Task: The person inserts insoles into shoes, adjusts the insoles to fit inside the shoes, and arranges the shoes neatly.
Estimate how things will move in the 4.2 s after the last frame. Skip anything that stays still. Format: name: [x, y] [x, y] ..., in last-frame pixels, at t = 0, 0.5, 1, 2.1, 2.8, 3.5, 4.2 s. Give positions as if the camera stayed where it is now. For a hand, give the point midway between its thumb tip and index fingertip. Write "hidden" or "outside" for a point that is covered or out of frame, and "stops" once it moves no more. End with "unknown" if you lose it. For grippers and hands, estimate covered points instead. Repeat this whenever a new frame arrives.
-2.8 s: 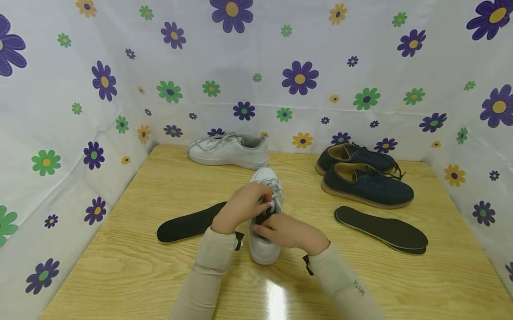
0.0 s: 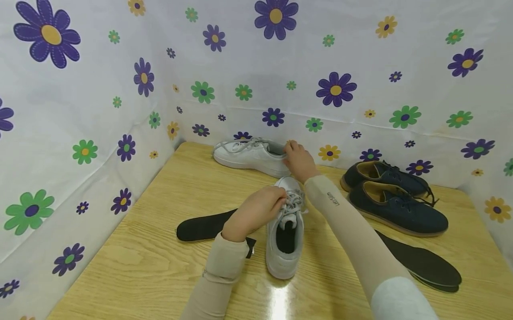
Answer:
white sneaker: [252, 157] [257, 157] [263, 158] [278, 161] [286, 164] [293, 166] [300, 168]
right hand: [274, 155] [281, 155] [287, 158] [301, 164] [309, 171] [314, 177] [319, 182]

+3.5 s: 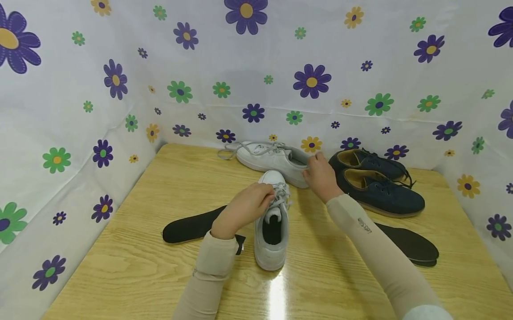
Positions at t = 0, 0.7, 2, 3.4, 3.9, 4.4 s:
white sneaker: [275, 161] [281, 162] [297, 173] [310, 184] [310, 193] [310, 206]
right hand: [296, 170] [302, 175] [311, 186] [310, 203] [307, 216] [302, 230]

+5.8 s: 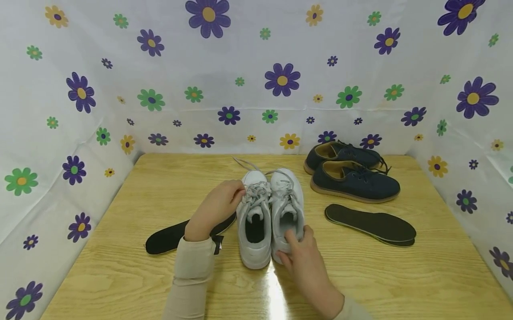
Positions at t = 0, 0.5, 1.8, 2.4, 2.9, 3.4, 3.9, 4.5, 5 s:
white sneaker: [255, 220] [253, 220] [244, 219] stops
white sneaker: [287, 213] [285, 214] [275, 212] [272, 211] [275, 212] stops
black insole with white underside: [179, 235] [179, 235] [179, 235] [179, 235] [179, 235] [185, 233] [183, 233] [188, 222] [199, 187]
left hand: [238, 192] [237, 191] [235, 191] [231, 189] [210, 192] [190, 218] [189, 222] [181, 211] [182, 179]
right hand: [274, 240] [271, 241] [262, 239] stops

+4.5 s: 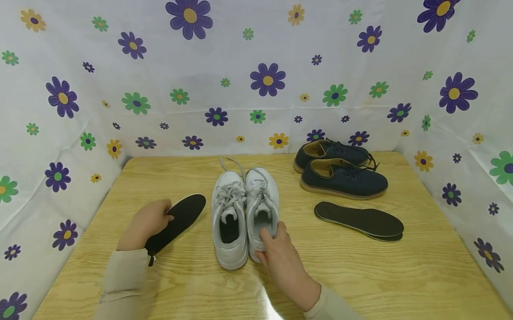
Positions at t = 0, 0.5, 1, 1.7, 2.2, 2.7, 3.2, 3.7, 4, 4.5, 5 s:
black insole with white underside: [172, 226] [177, 190] [197, 169] [210, 164] [204, 164] [200, 167] [211, 171] [224, 172] [251, 163] [254, 180] [264, 196]
left hand: [169, 214] [167, 182] [183, 167] [197, 167] [195, 166] [198, 167] [206, 167] [214, 167] [195, 165] [224, 177] [238, 191]
right hand: [252, 240] [252, 240] [252, 240] [252, 240] [252, 232] [267, 191] [266, 192] [273, 191] [290, 184] [294, 188] [294, 196]

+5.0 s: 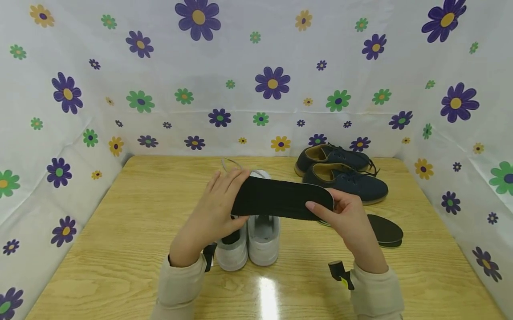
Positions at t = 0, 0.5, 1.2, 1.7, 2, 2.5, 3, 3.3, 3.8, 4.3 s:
black insole with white underside: [274, 197] [280, 201] [281, 202] [303, 227] [298, 239] [307, 249] [307, 254] [290, 238] [263, 224] [262, 226]
left hand: [242, 192] [256, 197] [260, 197] [247, 212] [254, 210] [259, 206] [256, 200] stops
right hand: [297, 199] [280, 195] [279, 204] [293, 209] [285, 217] [291, 222] [281, 233] [269, 221] [256, 215] [253, 215]

